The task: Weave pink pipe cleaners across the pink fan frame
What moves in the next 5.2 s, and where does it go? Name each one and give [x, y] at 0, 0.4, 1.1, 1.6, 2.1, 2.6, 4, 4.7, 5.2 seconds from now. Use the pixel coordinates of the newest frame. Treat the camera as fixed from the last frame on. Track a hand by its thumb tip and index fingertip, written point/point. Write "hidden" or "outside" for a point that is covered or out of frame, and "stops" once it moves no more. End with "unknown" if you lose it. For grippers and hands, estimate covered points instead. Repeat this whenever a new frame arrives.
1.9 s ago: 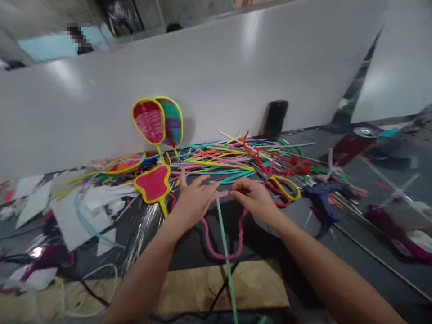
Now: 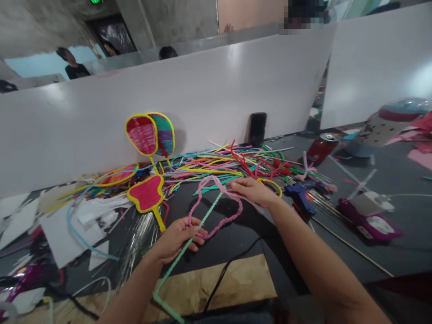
pink pipe-cleaner fan frame with green stem: [210, 212] [210, 217] [210, 221] [206, 225] [198, 236] [200, 235] [181, 215] [184, 213] [190, 217]
left hand: [202, 226]/[201, 226] [203, 233]/[200, 233] [204, 239]/[200, 240] [200, 245]/[201, 246] [182, 224]/[178, 222] [194, 219]/[195, 219] [191, 187]/[194, 194] [190, 182]/[198, 193] [194, 181]/[200, 191]
right hand: [230, 185]/[226, 187] [223, 200]/[219, 199] [222, 198]/[216, 199] [220, 199]/[216, 202] [212, 209]/[208, 203] [228, 194]/[214, 203] [196, 186]/[188, 185] [198, 185]/[188, 183] [201, 183]/[196, 189]

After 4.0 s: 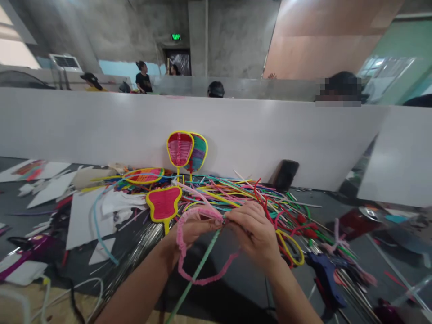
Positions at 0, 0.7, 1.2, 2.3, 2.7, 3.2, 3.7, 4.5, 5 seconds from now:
pink pipe-cleaner fan frame with green stem: [208, 248] [211, 247] [214, 253] [210, 246] [209, 245] [208, 246] [207, 247] [212, 249] [203, 229]
left hand: [225, 223]/[223, 229] [225, 217]/[225, 228] [226, 215]/[226, 225] [226, 221]/[229, 223] [225, 220]/[228, 224] [225, 219]/[226, 222] [225, 216]/[225, 223] [228, 218]/[227, 222] [213, 205]/[214, 206]
right hand: [229, 222]/[223, 219] [230, 222]/[223, 217] [233, 220]/[227, 225] [231, 216]/[225, 217] [229, 217]/[225, 218] [229, 219]/[226, 220] [229, 218]/[225, 219] [229, 217]/[230, 221] [248, 203]/[244, 195]

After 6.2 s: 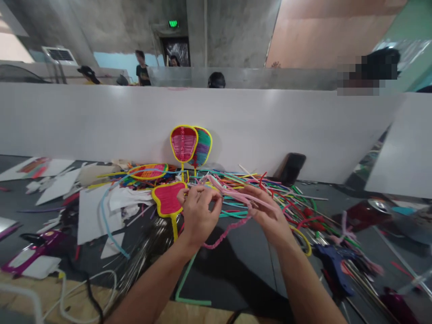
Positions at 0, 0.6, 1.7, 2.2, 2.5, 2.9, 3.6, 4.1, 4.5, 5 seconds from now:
pink pipe-cleaner fan frame with green stem: [220, 219] [232, 218] [216, 233] [207, 241] [201, 239] [203, 238] [207, 240] [214, 249] stops
right hand: [246, 208]/[244, 190] [261, 193]/[257, 194] [240, 202]/[245, 205] [234, 207]/[234, 208] [230, 212]/[231, 213] [231, 210]/[234, 212] [230, 211]/[228, 207] [236, 221]/[234, 227] [233, 219]/[237, 228] [235, 223]/[235, 230]

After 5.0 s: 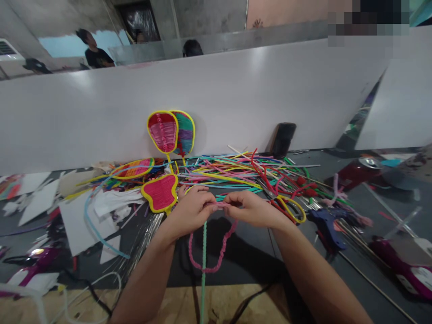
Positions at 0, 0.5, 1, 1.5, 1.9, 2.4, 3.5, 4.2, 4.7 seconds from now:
pink pipe-cleaner fan frame with green stem: [206, 239] [203, 239] [199, 237] [199, 238] [200, 238] [198, 238] [195, 236] [196, 235] [206, 238]
left hand: [217, 205]/[217, 207] [213, 202]/[220, 198] [212, 202]/[218, 202] [212, 203]/[218, 202] [213, 204]/[217, 203] [210, 203]/[215, 204] [205, 198]/[211, 199] [194, 200]/[200, 197] [208, 202]/[211, 204]
right hand: [226, 209]/[227, 215] [220, 207]/[223, 214] [226, 208]/[221, 210] [230, 208]/[226, 211] [233, 206]/[228, 208] [225, 206]/[225, 209] [214, 202]/[213, 204] [218, 198]/[219, 208] [215, 208]/[218, 212]

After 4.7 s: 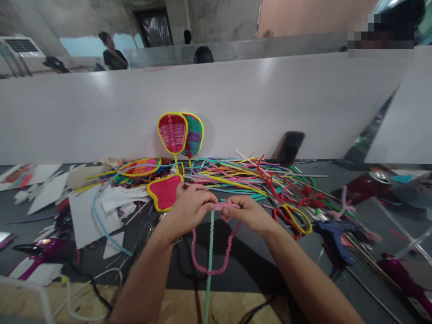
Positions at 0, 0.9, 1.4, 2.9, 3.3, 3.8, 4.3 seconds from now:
pink pipe-cleaner fan frame with green stem: [212, 240] [211, 240] [204, 233] [213, 239] [222, 231] [226, 232] [224, 241]
left hand: [215, 204]/[218, 207] [214, 203]/[217, 207] [205, 198]/[209, 201] [215, 201]/[219, 201] [204, 189]/[208, 200] [207, 194]/[209, 196] [208, 206]/[209, 206]
right hand: [222, 211]/[224, 215] [226, 201]/[226, 212] [237, 190]/[231, 199] [227, 201]/[226, 210] [239, 195]/[240, 205] [240, 196]/[242, 206] [230, 202]/[224, 202]

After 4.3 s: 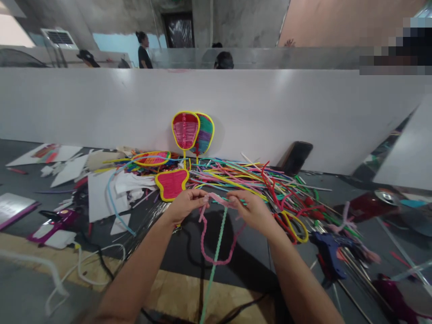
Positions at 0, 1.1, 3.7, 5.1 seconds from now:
pink pipe-cleaner fan frame with green stem: [221, 233] [153, 233] [201, 234] [201, 198]
left hand: [210, 199]/[211, 200] [173, 190]/[188, 198] unknown
right hand: [231, 199]/[225, 198] [232, 201]/[226, 198] [217, 210]/[213, 214] [241, 269]/[235, 264]

